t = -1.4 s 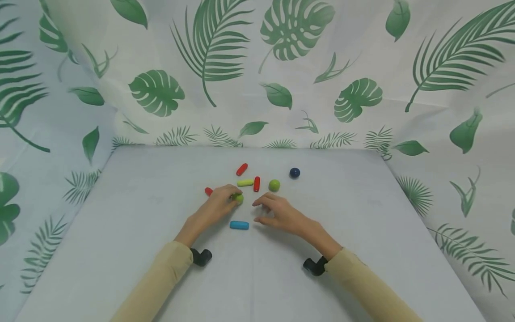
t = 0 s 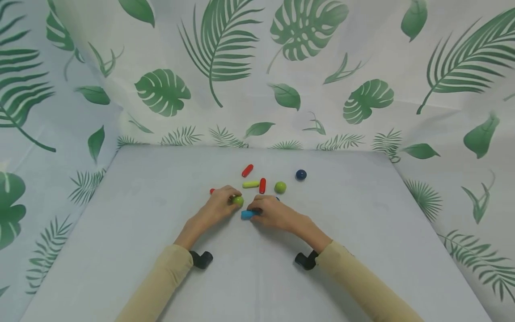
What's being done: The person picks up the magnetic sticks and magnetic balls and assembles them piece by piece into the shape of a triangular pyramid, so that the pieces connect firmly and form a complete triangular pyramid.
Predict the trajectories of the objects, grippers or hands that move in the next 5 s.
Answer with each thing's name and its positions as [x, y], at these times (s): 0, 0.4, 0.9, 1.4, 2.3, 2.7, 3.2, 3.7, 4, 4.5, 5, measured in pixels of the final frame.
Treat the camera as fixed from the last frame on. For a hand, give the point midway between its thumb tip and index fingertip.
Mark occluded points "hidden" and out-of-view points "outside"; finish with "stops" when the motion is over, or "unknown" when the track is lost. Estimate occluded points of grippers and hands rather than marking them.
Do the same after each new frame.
light blue magnetic stick: [249, 214] [253, 200] [251, 202] [252, 202] [252, 202] [252, 202] [252, 204] [248, 208] stops
dark blue magnetic ball: [277, 199] [277, 199] [277, 199] [277, 199] [273, 202] [267, 201] [266, 207] [258, 218] stops
right hand: [257, 216] [262, 202] [263, 201] [275, 202] [279, 203] [273, 202] [273, 208] [265, 219] [268, 205] [269, 187] [269, 183]

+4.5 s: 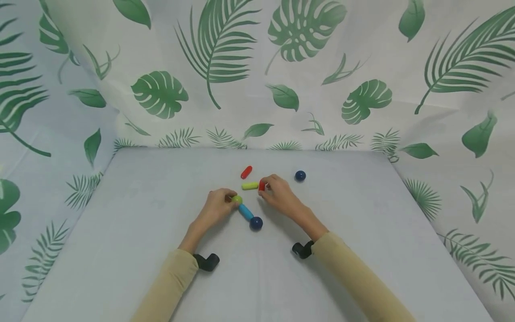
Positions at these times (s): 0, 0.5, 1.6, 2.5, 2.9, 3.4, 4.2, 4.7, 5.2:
red magnetic stick: [262, 185] [261, 184] [262, 192] [251, 198] stops
green magnetic ball: [282, 188] [282, 188] [282, 188] [282, 188] [282, 188] [282, 188] [278, 191] [266, 192] [263, 193]
right hand: [268, 188] [268, 185] [271, 192] [263, 196] [276, 192] [286, 190] [283, 193] [272, 193] [274, 192]

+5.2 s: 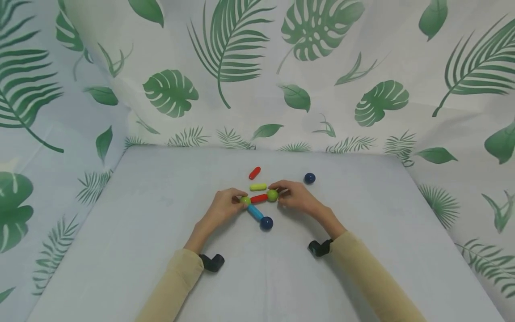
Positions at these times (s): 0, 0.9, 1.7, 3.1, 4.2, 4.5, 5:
dark blue magnetic ball: [266, 223] [266, 223] [269, 223] [276, 214] [278, 209] stops
green magnetic ball: [272, 195] [271, 197] [272, 197] [263, 187] stops
yellow-green magnetic stick: [258, 187] [257, 188] [266, 183] [275, 192] [269, 195] stops
left hand: [256, 200] [257, 203] [257, 204] [260, 206] [261, 207] [261, 206] [255, 183]
right hand: [283, 194] [269, 185] [275, 184] [284, 193] [277, 195] [279, 201] [279, 202]

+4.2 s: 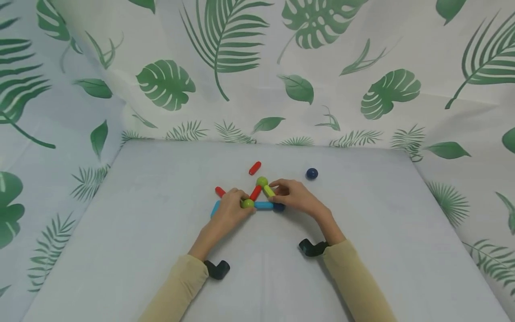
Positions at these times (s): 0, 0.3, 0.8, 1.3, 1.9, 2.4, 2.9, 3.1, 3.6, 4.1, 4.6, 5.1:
red magnetic stick: [255, 168] [255, 168] [255, 168] [255, 168] [257, 165] [253, 166] [260, 169] [267, 175] [272, 188] [273, 192] stops
left hand: [261, 204] [261, 204] [254, 179] [260, 169] [265, 167] [263, 166] [273, 172] [278, 177] [283, 188] [283, 192] [281, 194] [251, 183]
right hand: [277, 193] [280, 199] stops

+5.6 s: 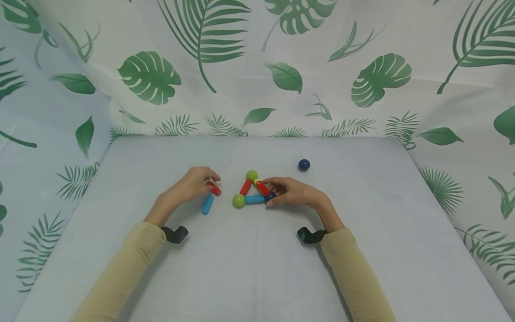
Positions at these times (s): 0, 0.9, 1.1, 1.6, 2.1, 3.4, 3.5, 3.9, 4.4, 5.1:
red magnetic stick: [215, 190] [221, 185] [229, 182] [244, 173] [252, 173] stops
light blue magnetic stick: [208, 204] [208, 204] [208, 204] [208, 204] [208, 204] [208, 204] [208, 204] [210, 201] [220, 191] [246, 189]
left hand: [225, 184] [232, 187] [240, 184] [255, 175] [263, 175] [227, 192] [224, 194] [221, 198] [232, 192] [257, 185]

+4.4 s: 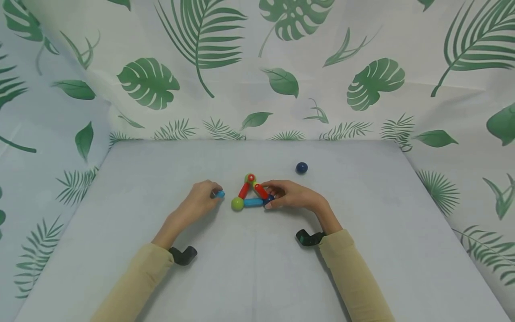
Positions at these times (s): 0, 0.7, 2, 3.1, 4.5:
light blue magnetic stick: [218, 194] [244, 191] stops
dark blue magnetic ball: [302, 167] [302, 167] [302, 167] [302, 167] [285, 171]
left hand: [230, 194] [255, 187] [250, 198] stops
right hand: [272, 196] [272, 196] [272, 195] [306, 165] [292, 172]

